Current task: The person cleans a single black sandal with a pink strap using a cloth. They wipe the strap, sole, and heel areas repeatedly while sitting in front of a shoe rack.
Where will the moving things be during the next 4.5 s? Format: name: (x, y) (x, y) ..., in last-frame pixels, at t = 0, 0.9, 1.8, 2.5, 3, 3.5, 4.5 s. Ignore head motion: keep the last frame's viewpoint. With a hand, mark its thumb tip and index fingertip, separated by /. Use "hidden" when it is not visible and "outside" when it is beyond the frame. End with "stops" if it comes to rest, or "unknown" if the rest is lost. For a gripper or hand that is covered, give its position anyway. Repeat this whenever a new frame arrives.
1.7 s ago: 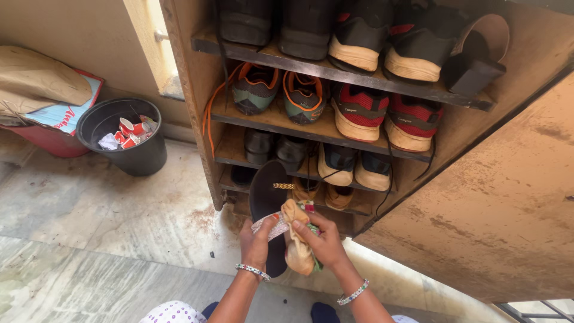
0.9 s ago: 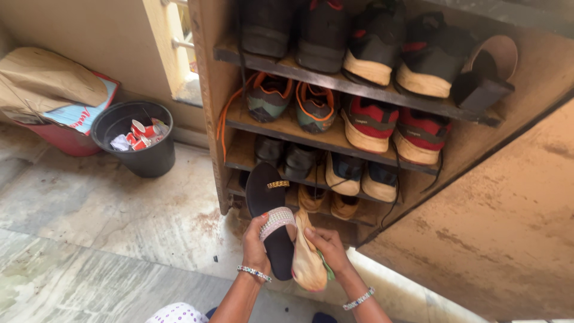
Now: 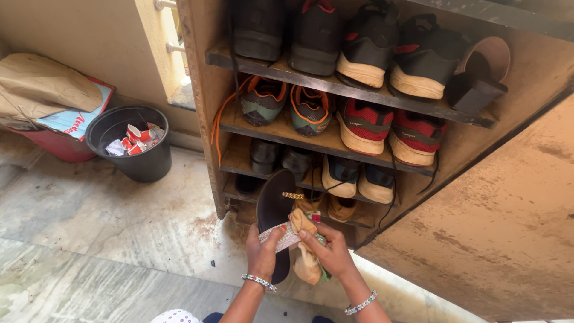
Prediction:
black sandal with pink strap: (276, 226) (268, 221) (274, 225) (268, 220) (287, 213) (277, 218) (270, 214)
tan and floral cloth: (308, 246) (313, 241) (309, 249) (291, 244) (303, 239) (295, 249) (298, 241)
left hand: (280, 228)/(274, 223) (268, 217)/(267, 220) (273, 217)/(270, 220) (258, 214)/(268, 210) (285, 212)/(281, 201) (268, 208)/(270, 210) (249, 205)/(260, 208)
right hand: (302, 234)/(299, 228) (314, 233)/(320, 226) (307, 228)/(307, 224) (289, 242)/(293, 232) (304, 244)/(300, 234) (288, 252)/(287, 237) (299, 243)/(298, 228)

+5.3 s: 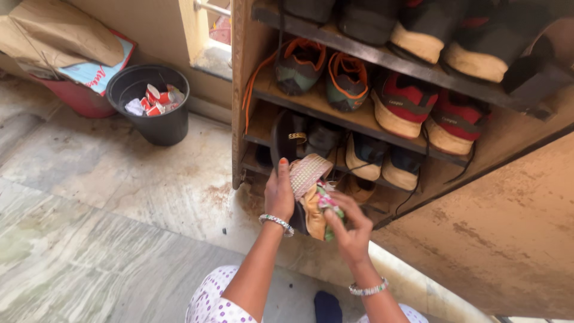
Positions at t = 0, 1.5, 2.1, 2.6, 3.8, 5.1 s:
black sandal with pink strap: (298, 175) (285, 167) (279, 164) (303, 170) (291, 167) (311, 175)
tan and floral cloth: (320, 210) (311, 190) (312, 199) (322, 192) (346, 199) (331, 181)
left hand: (282, 159)/(286, 163) (267, 158)/(280, 158) (256, 158)/(276, 156) (287, 160)/(304, 168) (273, 158)/(289, 161) (296, 167)/(310, 169)
right hand: (327, 214)/(327, 200) (309, 204)/(309, 184) (315, 225)/(314, 205) (323, 208)/(329, 185) (356, 216)/(361, 198) (332, 192)/(352, 186)

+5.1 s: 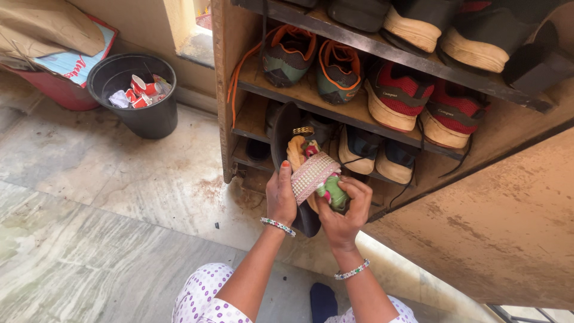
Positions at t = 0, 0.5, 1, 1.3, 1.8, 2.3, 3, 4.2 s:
black sandal with pink strap: (299, 171) (303, 172) (299, 172) (299, 173) (299, 172) (296, 173) (266, 164) (280, 173)
tan and floral cloth: (319, 178) (326, 176) (326, 180) (327, 180) (319, 179) (317, 185) (311, 206) (306, 198)
left hand: (283, 164)/(298, 165) (291, 167)/(302, 172) (288, 168)/(297, 169) (291, 165)/(299, 172) (286, 170)/(295, 165) (283, 168)/(290, 164) (245, 157)/(267, 160) (259, 167)/(281, 169)
right hand: (320, 190)/(340, 183) (335, 181)/(351, 179) (335, 187)/(339, 178) (334, 186)/(335, 181) (332, 207)/(332, 181) (316, 207)/(335, 181) (317, 231)/(314, 202) (313, 223)/(314, 193)

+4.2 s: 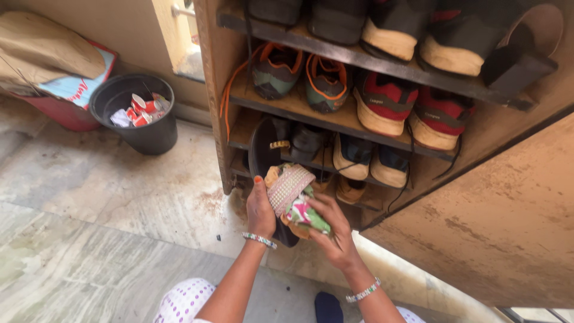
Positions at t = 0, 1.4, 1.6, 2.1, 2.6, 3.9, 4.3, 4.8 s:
black sandal with pink strap: (276, 183) (290, 195) (287, 193) (282, 191) (284, 197) (260, 191) (272, 197) (274, 198)
tan and floral cloth: (301, 206) (308, 191) (303, 189) (296, 184) (304, 193) (339, 222) (302, 240) (312, 247)
left hand: (255, 178)/(278, 178) (276, 192)/(287, 202) (270, 190)/(283, 200) (266, 192)/(282, 191) (268, 195)/(280, 206) (235, 190)/(259, 198) (253, 196)/(275, 204) (257, 194)/(274, 202)
right hand: (310, 231)/(309, 201) (322, 202)/(330, 201) (315, 218)/(331, 201) (295, 229)/(313, 202) (316, 218)/(321, 203) (347, 244)/(355, 231) (294, 261)/(309, 230) (309, 262)/(305, 246)

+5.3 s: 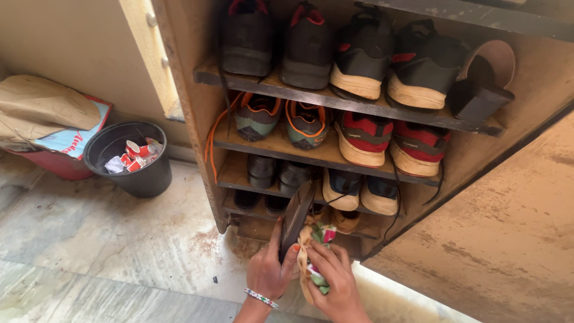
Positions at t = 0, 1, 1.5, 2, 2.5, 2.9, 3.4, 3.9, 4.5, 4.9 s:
black sandal with pink strap: (292, 230) (295, 270) (295, 260) (297, 258) (292, 255) (293, 263) (298, 262) (303, 256) (297, 262) (301, 261)
tan and floral cloth: (315, 255) (313, 241) (311, 249) (316, 245) (328, 227) (313, 230) (333, 229) (338, 223) (333, 216) (339, 220)
left hand: (298, 246)/(276, 219) (293, 249)/(295, 252) (294, 243)/(294, 241) (295, 243)/(292, 247) (288, 236)/(284, 248) (292, 241)/(291, 250) (300, 244)/(295, 258) (291, 234)/(288, 256) (296, 240)/(290, 264) (295, 239)/(288, 266)
right hand: (311, 280)/(309, 250) (314, 268)/(306, 246) (311, 262)/(306, 255) (316, 253)/(314, 246) (331, 233)/(334, 222) (309, 242)/(308, 230) (330, 229)/(336, 220) (338, 228)/(340, 219) (327, 224)/(331, 211) (334, 222)/(343, 205)

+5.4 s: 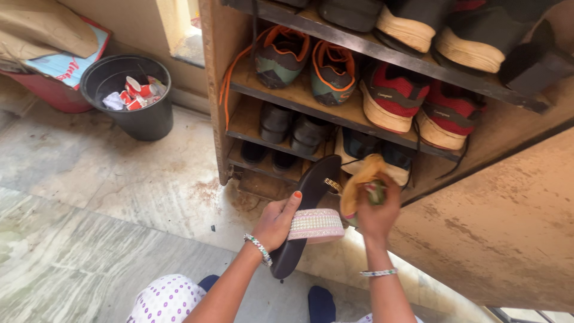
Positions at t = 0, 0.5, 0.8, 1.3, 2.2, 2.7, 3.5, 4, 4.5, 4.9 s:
black sandal with pink strap: (306, 217) (307, 224) (311, 222) (308, 217) (310, 217) (301, 222) (299, 221) (301, 228) (309, 231) (308, 225)
tan and floral cloth: (364, 187) (341, 189) (345, 189) (346, 187) (346, 194) (336, 200) (345, 209) (323, 200) (343, 196) (355, 192)
left hand: (297, 195)/(297, 219) (306, 202)/(299, 224) (305, 202)/(303, 219) (297, 197)/(296, 216) (301, 192)/(301, 212) (303, 197)/(293, 220) (298, 200)/(293, 202) (310, 208)/(299, 221) (316, 212)/(303, 224) (310, 205)/(301, 217)
right hand: (363, 187)/(379, 173) (331, 198)/(345, 182) (334, 196)/(350, 184) (334, 195)/(349, 186) (338, 199)/(346, 188) (331, 205)/(339, 187) (345, 210)/(349, 198) (318, 212)/(321, 190) (337, 196)/(347, 177) (360, 185)/(372, 174)

